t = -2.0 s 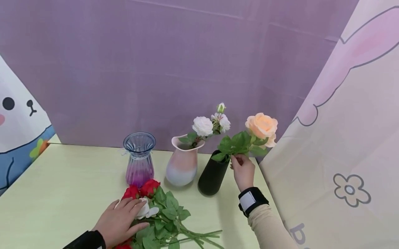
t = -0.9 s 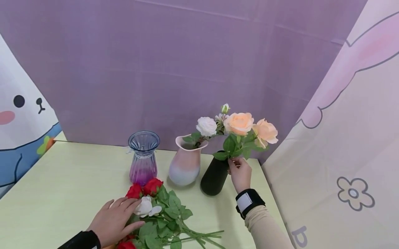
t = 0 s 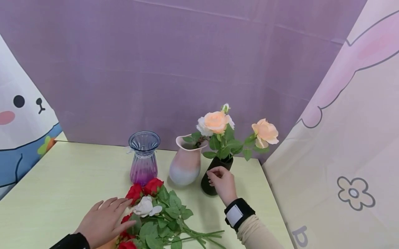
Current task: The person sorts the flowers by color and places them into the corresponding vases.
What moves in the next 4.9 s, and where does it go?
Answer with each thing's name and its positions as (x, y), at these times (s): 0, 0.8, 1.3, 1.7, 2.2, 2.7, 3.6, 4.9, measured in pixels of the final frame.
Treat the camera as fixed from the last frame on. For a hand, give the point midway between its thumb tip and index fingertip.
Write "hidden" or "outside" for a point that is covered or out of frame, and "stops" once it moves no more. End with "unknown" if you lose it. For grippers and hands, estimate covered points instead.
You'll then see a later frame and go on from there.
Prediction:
red rose: (154, 187) (154, 187) (154, 187) (154, 187) (154, 187) (154, 188) (157, 175) (176, 148)
left hand: (134, 207) (128, 212) (126, 215) (125, 216) (124, 220) (124, 222) (123, 223) (124, 216)
right hand: (208, 171) (195, 185) (186, 198) unknown

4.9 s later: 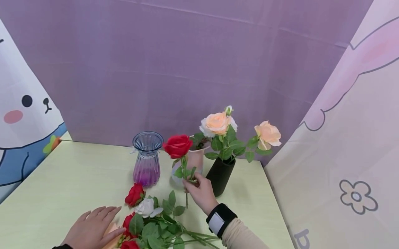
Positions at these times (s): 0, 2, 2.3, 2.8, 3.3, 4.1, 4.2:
red rose: (178, 149) (214, 120) (228, 119) (220, 110) (190, 112) (160, 139) (153, 139)
right hand: (186, 178) (191, 148) (197, 141) (190, 131) (171, 135) (161, 143) (161, 144)

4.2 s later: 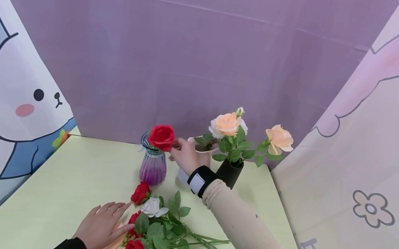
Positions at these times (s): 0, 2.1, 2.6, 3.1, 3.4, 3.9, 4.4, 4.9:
red rose: (161, 138) (153, 141) stops
white rose: (153, 208) (153, 208) (153, 208) (155, 211) (157, 202) (157, 195) (157, 188) (169, 172)
left hand: (129, 211) (136, 218) (136, 220) stops
right hand: (170, 144) (184, 215) (191, 228) (191, 229) (192, 231) (192, 224) (190, 215) (190, 206)

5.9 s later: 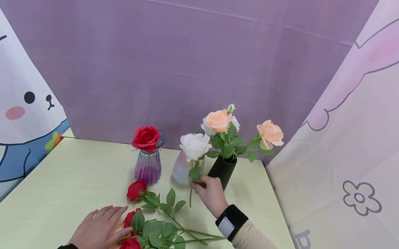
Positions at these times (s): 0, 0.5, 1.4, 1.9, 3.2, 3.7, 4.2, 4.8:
white rose: (195, 148) (218, 123) (279, 91) (257, 101) (212, 128) (207, 129) (203, 130) (202, 130)
left hand: (132, 215) (132, 207) (139, 191) (144, 192) (145, 197) (144, 198) (142, 199) (137, 202)
right hand: (192, 181) (199, 162) (225, 127) (216, 131) (193, 146) unknown

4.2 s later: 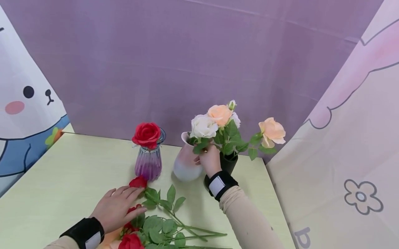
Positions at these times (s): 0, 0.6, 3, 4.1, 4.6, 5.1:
red rose: (138, 183) (138, 183) (134, 195) (152, 163) (181, 148) (208, 121)
left hand: (142, 197) (137, 199) (122, 213) (122, 209) (121, 204) (119, 194)
right hand: (196, 146) (190, 164) (172, 210) (179, 187) (183, 173) (191, 156)

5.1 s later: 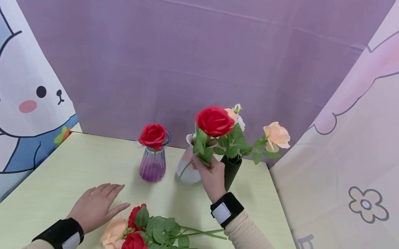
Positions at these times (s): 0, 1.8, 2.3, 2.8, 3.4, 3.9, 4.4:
red rose: (214, 124) (191, 124) (186, 121) (181, 119) (173, 120) (182, 116) (190, 119)
left hand: (125, 193) (128, 198) (129, 199) (129, 199) stops
right hand: (196, 157) (171, 142) unknown

